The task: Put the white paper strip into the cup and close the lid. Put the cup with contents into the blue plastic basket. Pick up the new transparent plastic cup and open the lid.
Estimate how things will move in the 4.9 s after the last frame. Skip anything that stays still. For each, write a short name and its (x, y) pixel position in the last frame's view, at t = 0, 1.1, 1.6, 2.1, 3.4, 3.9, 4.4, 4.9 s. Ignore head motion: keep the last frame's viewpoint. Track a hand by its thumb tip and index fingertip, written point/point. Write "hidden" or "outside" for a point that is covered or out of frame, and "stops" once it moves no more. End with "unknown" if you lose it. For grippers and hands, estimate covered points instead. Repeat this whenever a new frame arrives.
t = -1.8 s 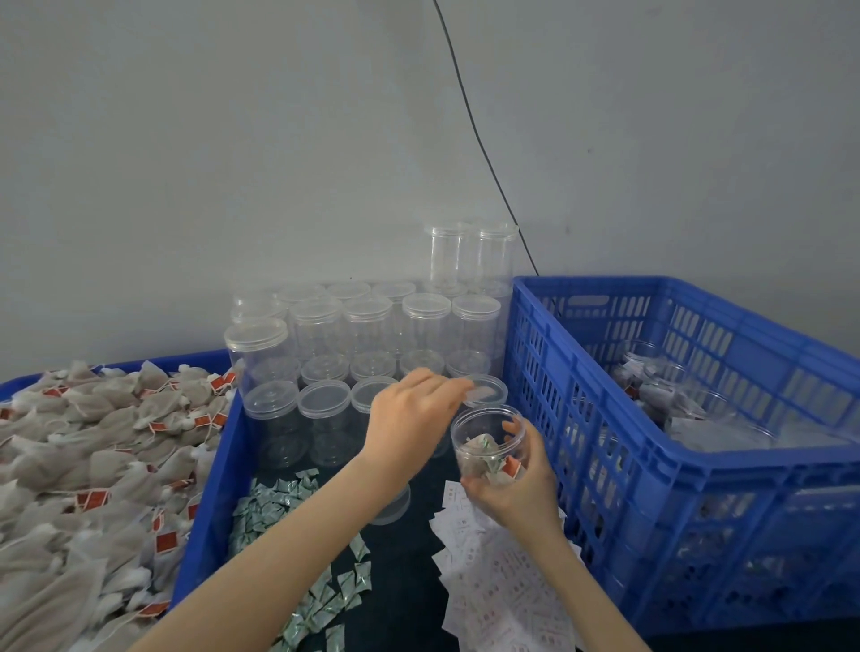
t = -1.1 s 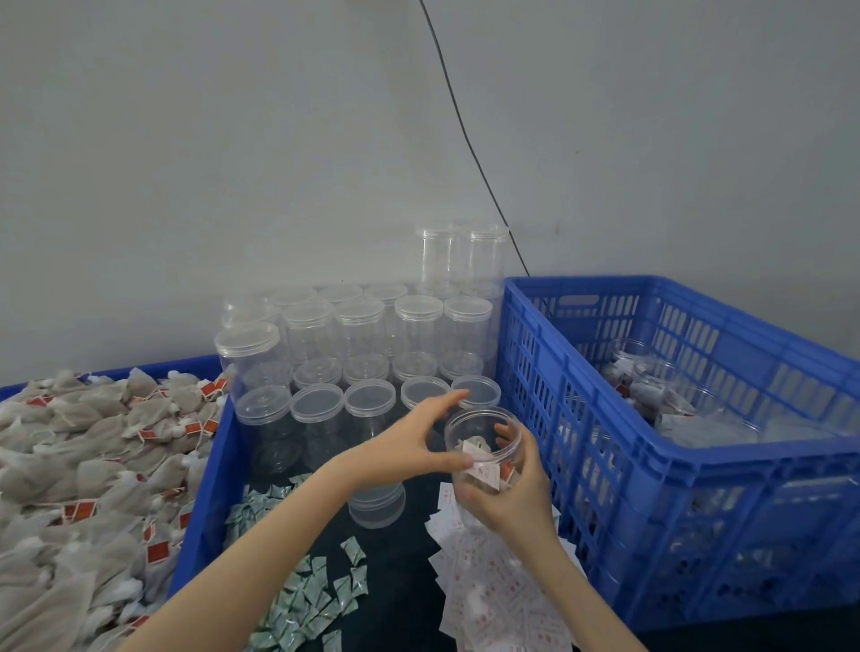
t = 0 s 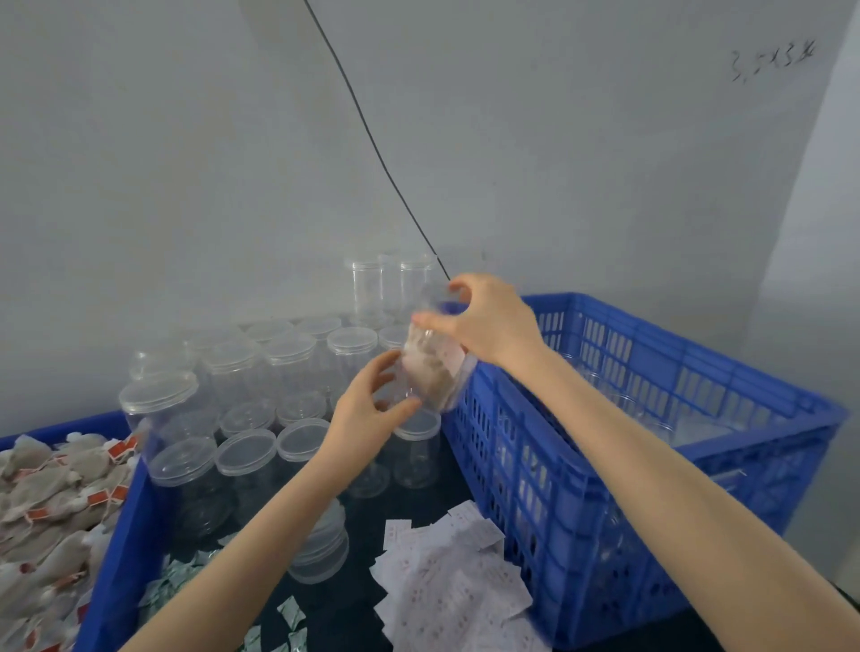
clear plastic cup: (173, 426) (173, 426) (173, 426) (173, 426) (173, 426) (204, 407) (296, 510) (310, 509)
clear round plastic lid: (159, 391) (159, 391) (159, 391) (159, 391) (159, 391) (192, 367) (292, 442) (313, 436)
left hand: (418, 398)/(403, 349) (424, 399)/(442, 392) (406, 412)/(422, 405) (405, 422)/(420, 417) (197, 401)/(132, 383) (222, 394)/(171, 348) (294, 475)/(292, 418) (331, 443)/(304, 418)

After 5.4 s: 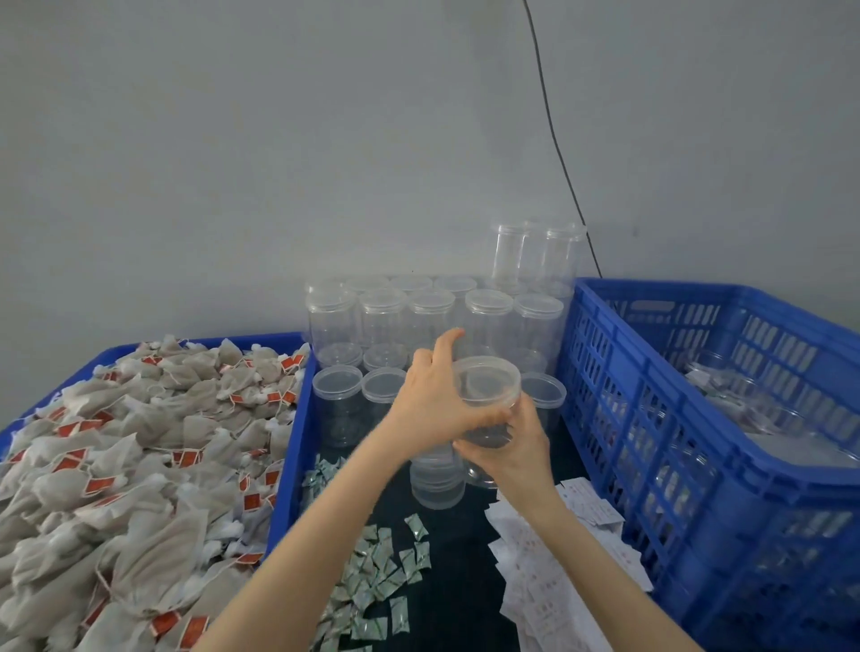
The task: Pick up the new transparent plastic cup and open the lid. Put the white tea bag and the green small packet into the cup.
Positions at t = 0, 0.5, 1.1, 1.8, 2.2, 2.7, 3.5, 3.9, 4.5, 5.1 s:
clear plastic cup: (486, 429) (465, 437) (468, 439) (474, 455) (480, 455) (494, 459) (501, 456) (515, 461) (462, 476) (363, 492)
clear round plastic lid: (484, 378) (457, 408) (448, 412) (448, 439) (462, 434) (476, 442) (463, 408) (443, 434) (428, 443) (431, 447)
left hand: (516, 411)/(469, 332) (486, 397)/(461, 378) (488, 404)/(454, 381) (485, 426)/(465, 386) (490, 455)/(468, 395) (502, 487)/(496, 390) (492, 425)/(463, 371) (463, 444)/(441, 418) (431, 439)/(428, 424) (278, 478)/(281, 477)
right hand: (449, 447)/(487, 393) (438, 468)/(485, 410) (446, 470)/(492, 410) (452, 497)/(495, 435) (458, 502)/(501, 437) (459, 507)/(506, 447) (469, 491)/(521, 433) (481, 482)/(539, 434) (433, 497)/(476, 439) (329, 541)/(371, 466)

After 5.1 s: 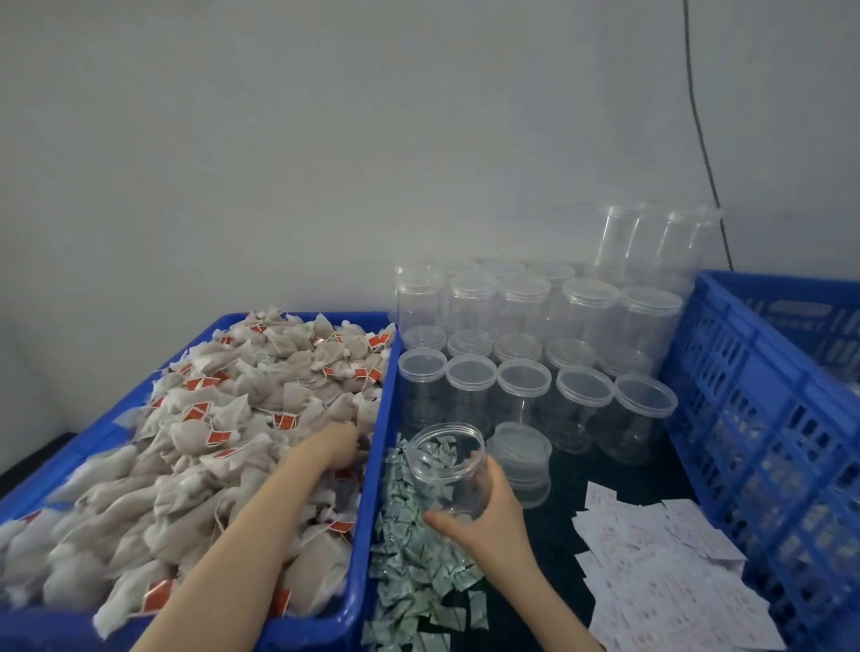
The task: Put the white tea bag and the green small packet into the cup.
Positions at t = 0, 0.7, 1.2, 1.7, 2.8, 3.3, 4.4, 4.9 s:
clear plastic cup: (450, 480) (427, 489) (421, 489) (430, 491) (424, 492) (422, 492) (434, 487) (432, 482)
white tea bag: hidden hidden (406, 397) (423, 506) (419, 509) (419, 511) hidden hidden
white tea bag: hidden hidden hidden hidden (370, 385) (415, 425) (448, 503) (446, 500)
left hand: (365, 451)/(367, 451) (362, 429)/(367, 425) (392, 370)/(398, 359) (339, 418)/(341, 407) (367, 369)/(366, 354) (416, 412)/(419, 397) (309, 426)/(314, 421) (374, 375)/(374, 366)
right hand: (416, 524)/(459, 454) (396, 526)/(437, 457) (392, 526)/(433, 458) (398, 536)/(438, 462) (391, 538)/(436, 462) (388, 532)/(434, 460) (398, 525)/(447, 456) (397, 524)/(438, 459)

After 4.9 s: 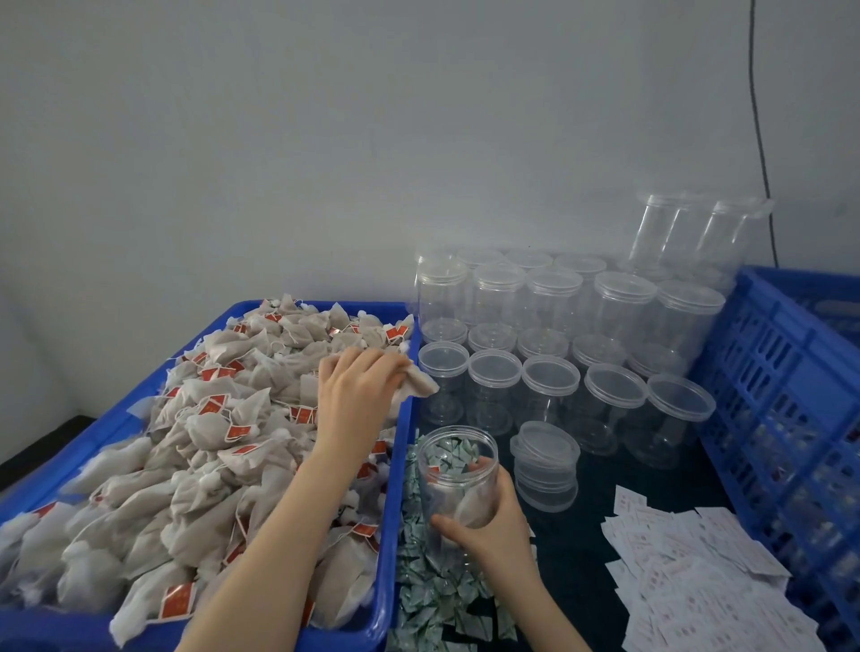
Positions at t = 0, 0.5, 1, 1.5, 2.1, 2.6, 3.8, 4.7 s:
white tea bag: (414, 382) (468, 450) (458, 465) (458, 464) (453, 467) hidden hidden hidden
white tea bag: hidden hidden hidden hidden (430, 397) (456, 468) (458, 469) hidden
left hand: (400, 370)/(400, 361) (475, 420)/(475, 421) (407, 393)/(412, 375) (343, 422)/(346, 418) (418, 379)/(427, 365) (452, 443)/(463, 444) (357, 413)/(365, 408) (461, 412)/(458, 400)

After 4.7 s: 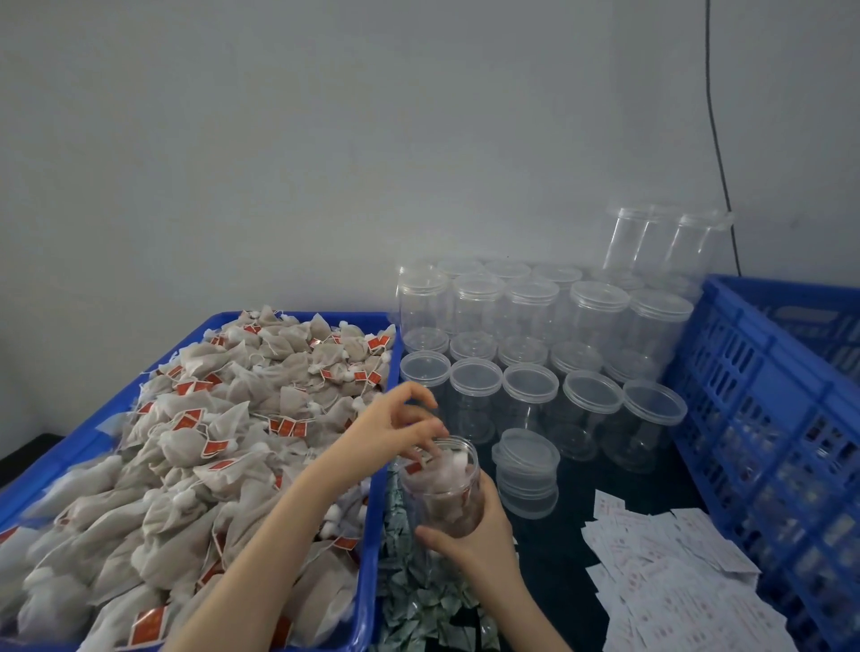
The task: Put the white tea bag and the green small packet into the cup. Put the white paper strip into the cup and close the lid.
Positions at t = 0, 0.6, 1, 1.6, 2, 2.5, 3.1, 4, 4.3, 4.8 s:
clear plastic cup: (442, 495) (457, 505) (459, 502) (525, 495) (534, 496) (537, 499) (533, 499) (541, 497) (553, 504) (642, 500)
white tea bag: (445, 475) (448, 520) (456, 516) (524, 496) (531, 496) (534, 501) (532, 499) (542, 506) (553, 513) (644, 502)
small green packet: hidden hidden hidden hidden hidden hidden hidden (539, 481) (558, 492) hidden
left hand: (441, 421)/(438, 409) (452, 513)/(471, 519) (464, 480)/(486, 483) (412, 500)/(424, 495) (410, 494)/(411, 494) (412, 480)/(417, 478) (432, 439)/(434, 444) (527, 475)/(538, 476) (547, 475)/(554, 483) (615, 432)/(631, 430)
right hand: (410, 541)/(451, 466) (414, 551)/(460, 467) (421, 547)/(462, 461) (487, 544)/(528, 466) (494, 546)/(536, 467) (497, 551)/(541, 472) (496, 550)/(536, 472) (505, 541)/(545, 465) (514, 551)/(558, 471) (601, 543)/(652, 470)

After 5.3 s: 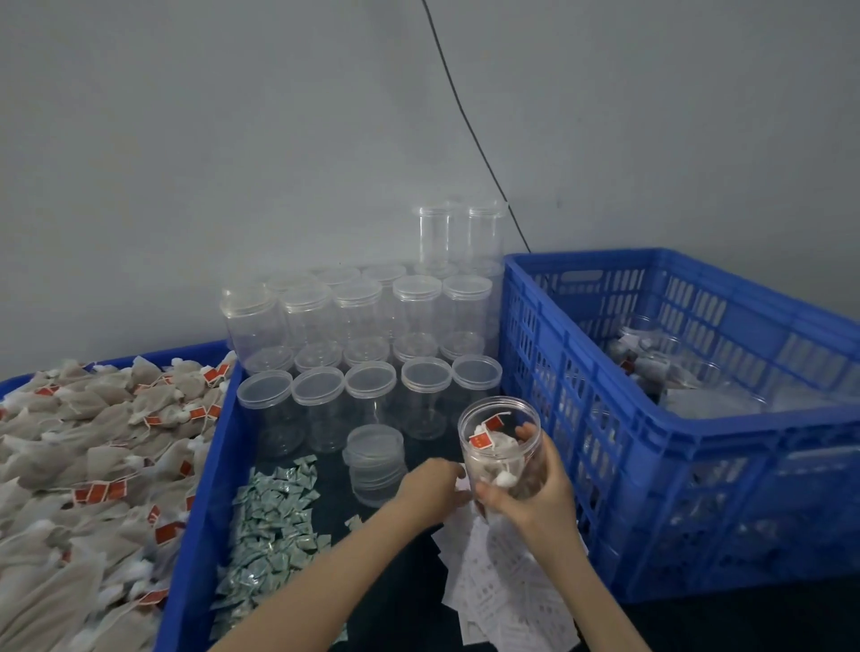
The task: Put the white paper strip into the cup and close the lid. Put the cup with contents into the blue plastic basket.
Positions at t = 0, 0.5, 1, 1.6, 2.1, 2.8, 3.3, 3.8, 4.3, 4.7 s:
clear plastic cup: (504, 454) (517, 460) (514, 460) (505, 457) (501, 456) (482, 459) (467, 445) (447, 454) (454, 458) (482, 337)
white tea bag: (504, 457) (515, 463) (512, 462) (504, 460) (501, 459) (485, 469) hidden hidden hidden hidden
white paper strip: hidden hidden hidden (464, 485) (443, 423) (475, 448) (459, 429) (445, 450) hidden hidden
left hand: (472, 489)/(462, 479) (470, 483)/(466, 483) (476, 497)/(477, 491) (435, 530)/(439, 528) (425, 441)/(433, 426) (451, 419)/(478, 421) (472, 451)/(450, 368) (469, 479)/(422, 375) (475, 469)/(422, 376) (466, 394)/(442, 339)
right hand: (467, 494)/(512, 426) (482, 502)/(523, 433) (480, 503)/(523, 435) (472, 496)/(513, 431) (468, 499)/(508, 431) (449, 500)/(491, 430) (439, 478)/(473, 413) (430, 427)/(440, 390) (432, 447)/(435, 400) (455, 294)/(478, 259)

